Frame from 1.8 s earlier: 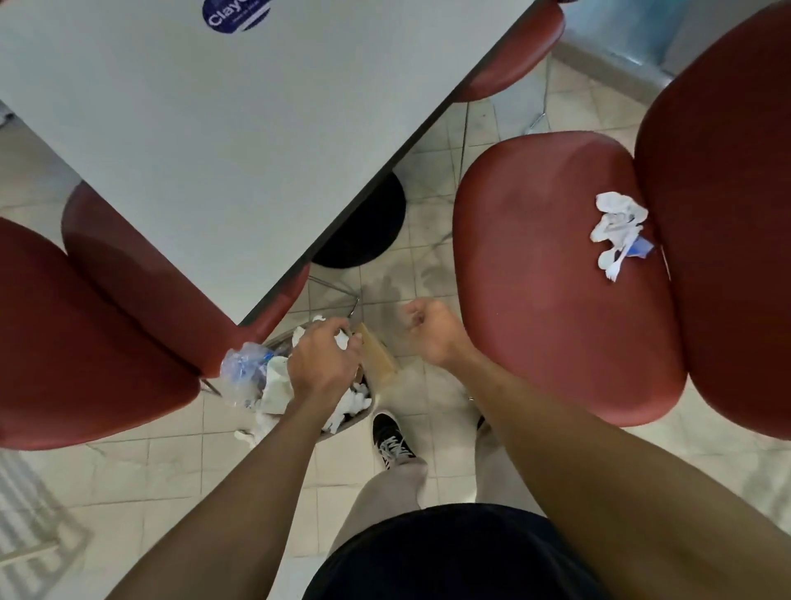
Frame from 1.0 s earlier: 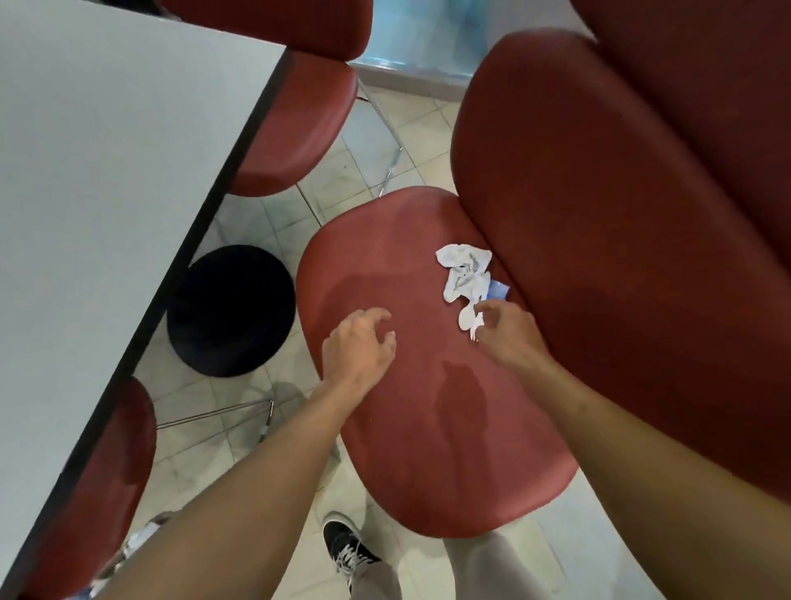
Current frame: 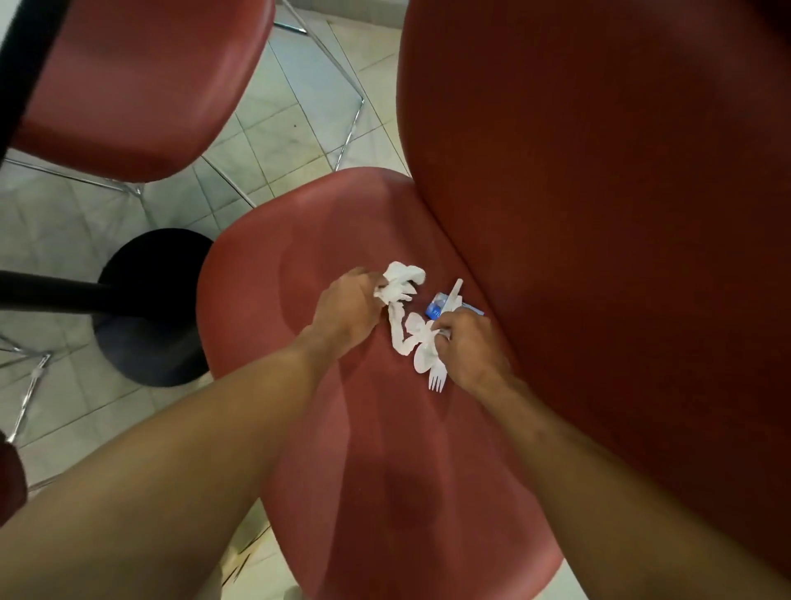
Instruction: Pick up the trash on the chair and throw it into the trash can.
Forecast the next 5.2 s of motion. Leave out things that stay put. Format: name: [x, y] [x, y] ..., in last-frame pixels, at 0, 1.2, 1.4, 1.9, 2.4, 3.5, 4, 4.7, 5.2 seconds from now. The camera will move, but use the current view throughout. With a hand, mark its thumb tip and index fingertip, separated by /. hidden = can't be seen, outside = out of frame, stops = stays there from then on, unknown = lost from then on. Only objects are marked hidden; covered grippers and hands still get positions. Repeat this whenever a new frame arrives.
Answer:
crumpled white tissue: [399, 282] outside outside outside hidden hidden hidden hidden hidden
crumpled white tissue: [410, 329] outside outside outside hidden hidden hidden hidden hidden
white plastic spoon and fork: [439, 344] [439, 344] [439, 344] [439, 344] [439, 344] [439, 344] [439, 344] [446, 323] [394, 382]
blue plastic wrapper: [446, 308] [446, 308] [446, 308] [446, 308] [446, 308] [446, 308] [446, 308] [454, 313] [421, 373]
left hand: [377, 296]/[386, 284] outside outside outside outside outside [338, 490]/[333, 487] [448, 339]/[428, 328] [395, 395]/[394, 399]
right hand: [447, 332]/[434, 326] outside outside outside outside outside [402, 484]/[403, 435] [460, 323]/[479, 300] [434, 381]/[437, 392]

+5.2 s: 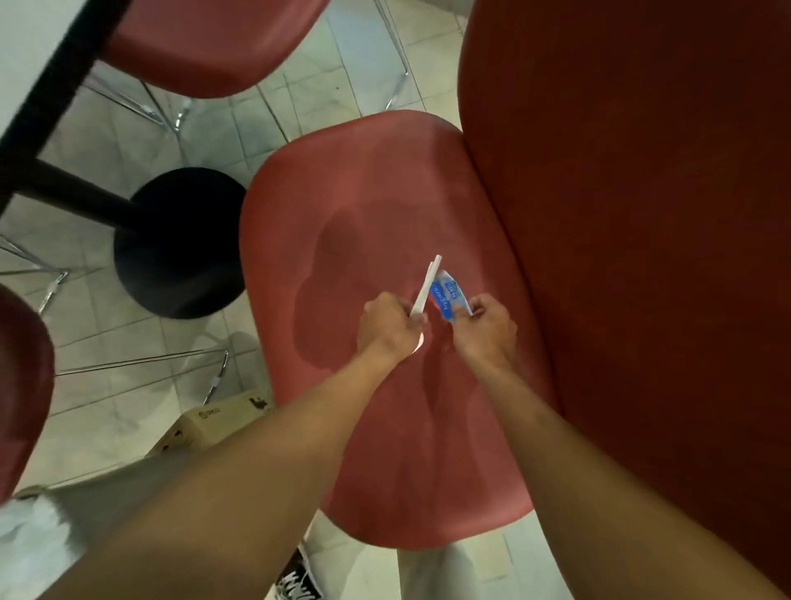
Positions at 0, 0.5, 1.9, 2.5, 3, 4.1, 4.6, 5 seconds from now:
white plastic spoon and fork: [421, 303] [206, 502] [269, 468] outside outside outside outside outside
blue plastic wrapper: [449, 297] [252, 491] [303, 457] outside outside outside outside outside
small white paper scrap: [281, 481] [281, 481] [298, 447] hidden hidden hidden hidden hidden
left hand: [422, 313]/[419, 319] [220, 508]/[210, 534] [273, 479]/[267, 493] outside outside outside outside outside
right hand: [461, 303]/[462, 314] [264, 508]/[264, 520] [301, 461]/[302, 463] outside outside outside outside outside

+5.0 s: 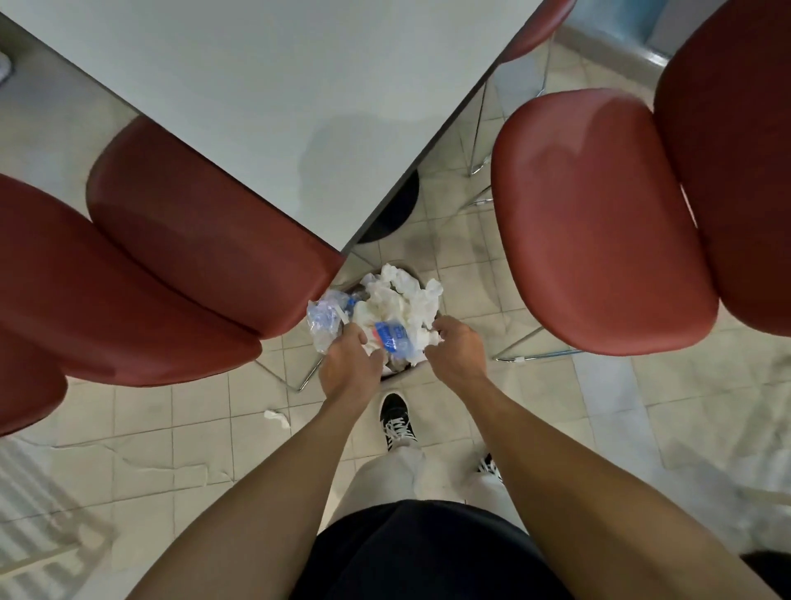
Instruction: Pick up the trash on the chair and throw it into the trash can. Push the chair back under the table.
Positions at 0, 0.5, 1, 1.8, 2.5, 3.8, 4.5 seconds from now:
red padded chair: [667, 210] [667, 210] [667, 210] [667, 210] outside outside outside
left hand: [377, 348]/[364, 340] [505, 339]/[496, 332] [786, 359]/[773, 331] outside outside outside outside
right hand: [436, 351]/[431, 327] [565, 352]/[564, 330] outside outside outside outside outside

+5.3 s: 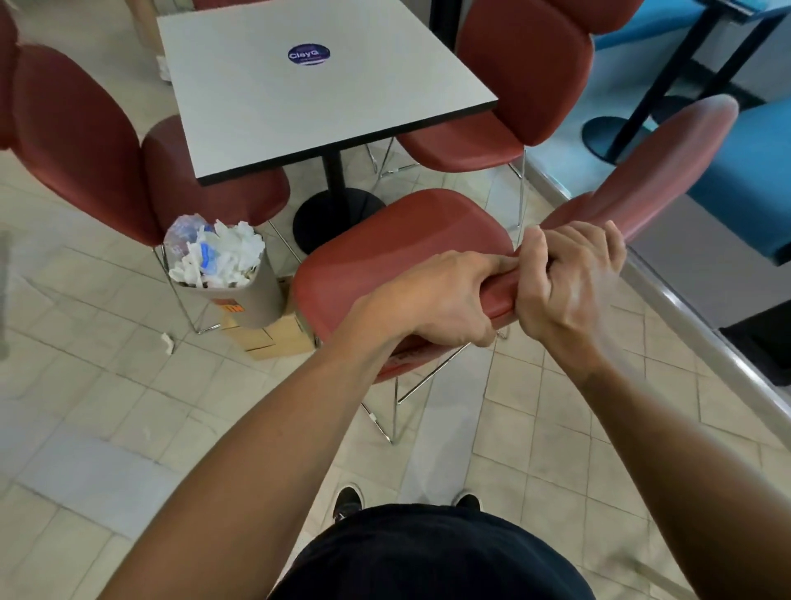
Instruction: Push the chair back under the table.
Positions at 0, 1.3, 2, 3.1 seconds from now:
red padded chair: [463, 260] [491, 253] [462, 236] [420, 228]
left hand: [493, 333]/[534, 270] [517, 244]/[461, 263] [443, 212]/[401, 220] [443, 220]/[407, 197]
right hand: [540, 229]/[526, 272] [569, 175]/[562, 211] [519, 166]/[519, 195] [474, 168]/[473, 197]

